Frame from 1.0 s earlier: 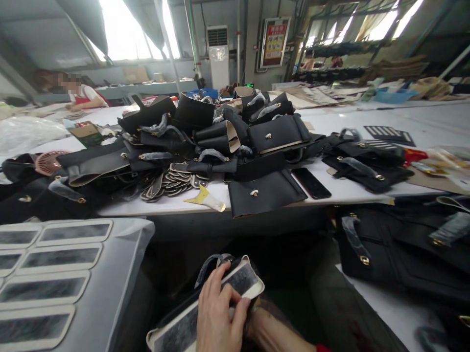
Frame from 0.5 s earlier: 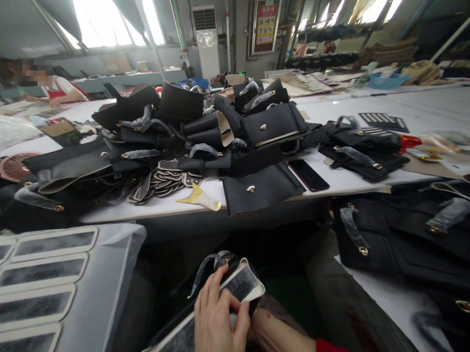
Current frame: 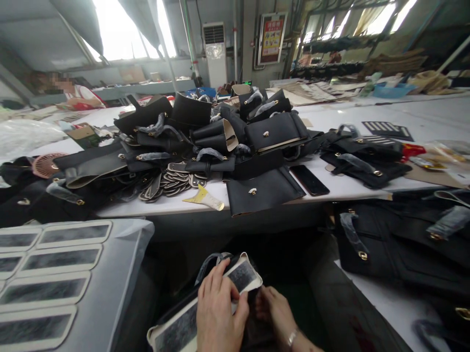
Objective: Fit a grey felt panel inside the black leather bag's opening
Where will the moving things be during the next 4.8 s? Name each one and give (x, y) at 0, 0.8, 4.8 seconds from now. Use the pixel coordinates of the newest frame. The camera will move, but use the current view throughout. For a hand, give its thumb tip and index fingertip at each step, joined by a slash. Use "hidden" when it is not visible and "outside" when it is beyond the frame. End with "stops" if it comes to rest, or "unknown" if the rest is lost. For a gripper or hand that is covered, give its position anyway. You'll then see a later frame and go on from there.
grey felt panel with white border: (202, 308) (203, 314) (228, 290)
black leather bag: (192, 298) (196, 298) (240, 300)
left hand: (235, 292)/(236, 300) (221, 313)/(226, 319) (256, 265)/(258, 264)
right hand: (256, 281)/(255, 293) (250, 340)/(234, 319) unknown

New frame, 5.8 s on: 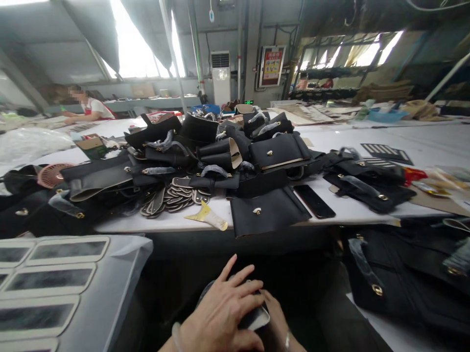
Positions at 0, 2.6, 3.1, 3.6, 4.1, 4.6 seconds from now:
grey felt panel with white border: (250, 320) hidden (241, 325) (244, 318) (253, 315) (254, 316)
black leather bag: (213, 291) hidden outside outside outside (241, 348)
yellow notched scraper tool: (208, 216) hidden (307, 316) (299, 336) (283, 340) (278, 336)

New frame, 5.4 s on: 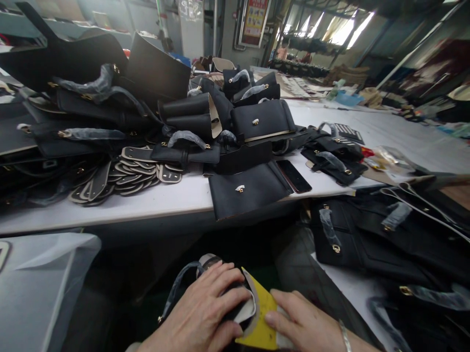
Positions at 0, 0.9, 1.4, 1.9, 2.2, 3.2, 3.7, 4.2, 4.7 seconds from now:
grey felt panel with white border: (241, 308) (231, 301) (199, 346) (206, 351) (210, 342) (222, 319) (228, 310) (228, 315) (227, 330)
black leather bag: (192, 284) (178, 292) (185, 343) outside outside (233, 326) (234, 314) (234, 319) (235, 339)
yellow notched scraper tool: (263, 319) (254, 315) (235, 321) (289, 295) (260, 283) (254, 266) (245, 260) (247, 267) (248, 277)
left hand: (233, 328)/(254, 299) (220, 313)/(243, 290) (224, 286)/(228, 258) (234, 280)/(239, 279) (235, 277)/(238, 295) unknown
right hand: (266, 311)/(269, 321) (248, 312)/(251, 324) (234, 315)/(232, 341) (273, 304)/(254, 294) (250, 286)/(240, 274) (241, 250)/(254, 254) (222, 256)/(237, 246) (223, 259)/(239, 250) (225, 261)/(241, 259)

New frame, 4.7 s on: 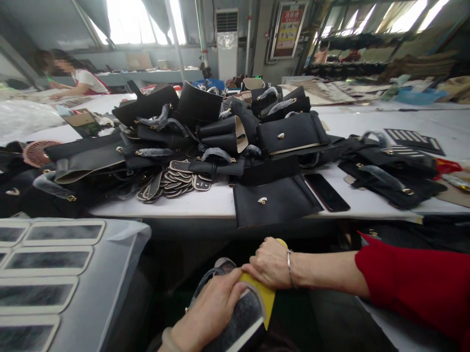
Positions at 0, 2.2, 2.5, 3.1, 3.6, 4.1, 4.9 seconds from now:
grey felt panel with white border: (239, 328) (211, 331) (210, 332) (199, 347) outside (203, 345) (215, 329)
black leather bag: (246, 338) (208, 351) (211, 320) (206, 312) (207, 313) (210, 314) (214, 316)
yellow notched scraper tool: (264, 287) (214, 303) (164, 337) outside (154, 350) outside (170, 322)
left hand: (245, 281)/(251, 286) outside outside outside outside outside outside
right hand: (243, 266)/(259, 269) (208, 288)/(205, 291) (143, 328)/(164, 315) outside/(136, 342) outside/(144, 338) outside/(161, 336) (141, 320)/(177, 313)

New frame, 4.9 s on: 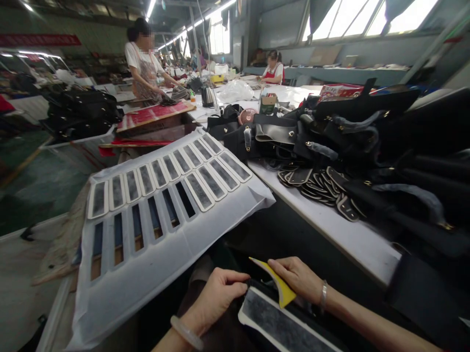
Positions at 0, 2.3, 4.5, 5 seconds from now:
grey felt panel with white border: (286, 330) (304, 347) outside outside
black leather bag: (290, 321) (308, 344) (317, 344) (330, 349)

